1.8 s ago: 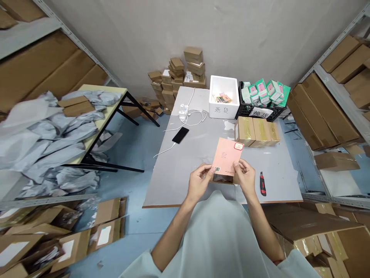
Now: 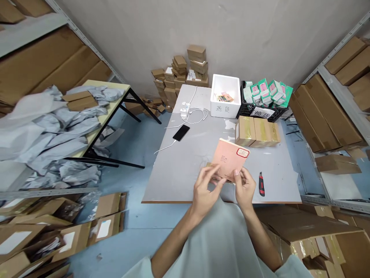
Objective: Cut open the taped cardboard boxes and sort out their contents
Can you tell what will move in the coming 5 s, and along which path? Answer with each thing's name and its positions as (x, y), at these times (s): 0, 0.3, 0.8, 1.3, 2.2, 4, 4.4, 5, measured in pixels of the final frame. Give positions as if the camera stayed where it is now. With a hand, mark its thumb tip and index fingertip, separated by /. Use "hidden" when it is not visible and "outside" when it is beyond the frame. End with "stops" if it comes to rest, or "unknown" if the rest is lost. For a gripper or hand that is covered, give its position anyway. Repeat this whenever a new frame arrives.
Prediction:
pink booklet with tree picture: (230, 161) (229, 161) (230, 158) (229, 158) (218, 171) hidden hidden hidden
opened small cardboard box: (215, 175) (215, 175) (215, 175) (215, 175) (215, 175) (221, 173) (173, 180) (19, 259)
left hand: (222, 178)/(220, 166) (218, 172)/(218, 173) (219, 175)/(223, 169) (213, 166)/(214, 159) (215, 174)/(212, 174) (203, 166)/(206, 168) unknown
right hand: (235, 170)/(230, 174) (236, 167)/(231, 165) (220, 176)/(222, 168) (233, 167)/(230, 168) (225, 178)/(225, 180) unknown

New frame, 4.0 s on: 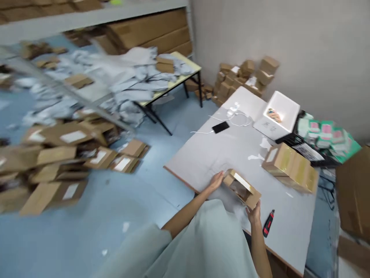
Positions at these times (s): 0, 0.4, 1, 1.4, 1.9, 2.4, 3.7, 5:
opened small cardboard box: (242, 189) (199, 169) (82, 160) hidden hidden hidden hidden hidden
small taped cardboard box: (309, 180) (309, 180) (309, 180) (309, 180) (309, 180) (309, 178) (260, 198) (241, 188)

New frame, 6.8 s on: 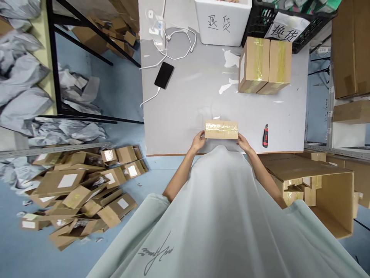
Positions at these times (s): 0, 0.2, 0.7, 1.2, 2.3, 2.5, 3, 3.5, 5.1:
small taped cardboard box: (221, 130) (222, 129) (222, 133) (222, 129) (226, 133) (229, 132) (219, 130) (227, 130) (212, 133)
left hand: (207, 138)/(208, 131) (210, 137)/(209, 132) (207, 138)/(208, 136) (206, 140)/(210, 137) (208, 128)/(212, 131) (215, 130)/(215, 131) (202, 127)/(203, 129) (210, 131)/(210, 132) (201, 135)/(201, 131)
right hand: (234, 138)/(232, 131) (232, 139)/(231, 133) (236, 137)/(235, 134) (237, 138)/(234, 132) (236, 132)/(239, 126) (233, 133)/(236, 125) (225, 132)/(226, 123) (242, 130)/(243, 125) (226, 132)/(224, 127)

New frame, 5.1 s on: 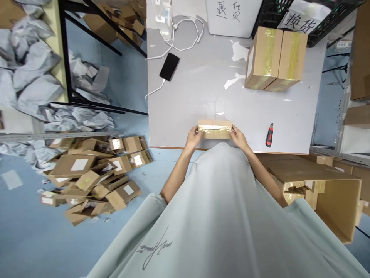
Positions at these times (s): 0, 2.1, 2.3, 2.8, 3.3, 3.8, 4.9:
taped cardboard box with white label: (264, 58) (264, 58) (264, 58) (269, 60) (280, 64) stops
cardboard box with yellow tape: (290, 60) (290, 60) (290, 60) (298, 63) (308, 68) (308, 63) (308, 63)
red and black utility knife: (269, 135) (269, 135) (269, 135) (269, 135) (269, 135) (271, 133) (209, 129)
left hand: (203, 130)/(203, 127) (209, 109)/(205, 107) (220, 95)/(215, 91) (257, 71)/(249, 68) (262, 78)/(258, 74) (221, 107)/(217, 107) (209, 142)/(209, 116)
right hand: (228, 129)/(227, 124) (242, 120)/(242, 118) (262, 103)/(264, 101) (285, 79)/(280, 80) (293, 87)/(288, 91) (262, 135)/(266, 133) (209, 129)/(217, 130)

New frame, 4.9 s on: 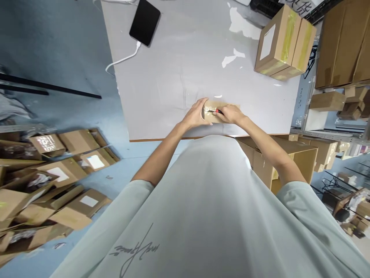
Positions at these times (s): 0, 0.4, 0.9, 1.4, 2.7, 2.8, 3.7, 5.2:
red and black utility knife: (220, 113) (218, 111) (218, 112) (218, 113) (227, 110) (227, 111) (254, 114) (245, 117)
left hand: (215, 127)/(210, 98) (215, 127)/(211, 99) (215, 127)/(211, 99) (215, 127)/(211, 99) (214, 125)/(211, 99) (214, 124)/(210, 100) (217, 122)/(206, 100) (232, 124)/(229, 105)
right hand: (213, 113)/(218, 115) (212, 112)/(218, 113) (212, 113)/(218, 113) (212, 112)/(217, 113) (205, 115)/(208, 110) (206, 115)/(207, 110) (233, 115)/(235, 116) (236, 118)/(235, 119)

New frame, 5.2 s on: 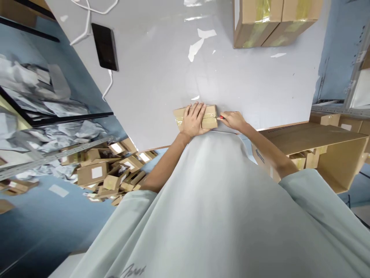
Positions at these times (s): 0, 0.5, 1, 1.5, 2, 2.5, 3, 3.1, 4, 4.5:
small taped cardboard box: (197, 117) (214, 116) (197, 121) (201, 119) stops
red and black utility knife: (224, 119) (239, 115) (215, 124) (195, 130) (194, 132) (188, 129) (188, 131) (187, 130) (189, 135) (187, 129)
left hand: (213, 128)/(208, 105) (213, 132)/(199, 102) (185, 123)/(186, 109) (183, 116)/(187, 113) stops
right hand: (218, 119)/(221, 118) (232, 112)/(235, 119) (211, 126)/(213, 120) (193, 135)/(197, 126) (190, 135)/(195, 126) (186, 133)/(191, 129) (186, 135)/(192, 131) (186, 135)/(192, 132) (188, 139)/(192, 136) (185, 133)/(190, 130)

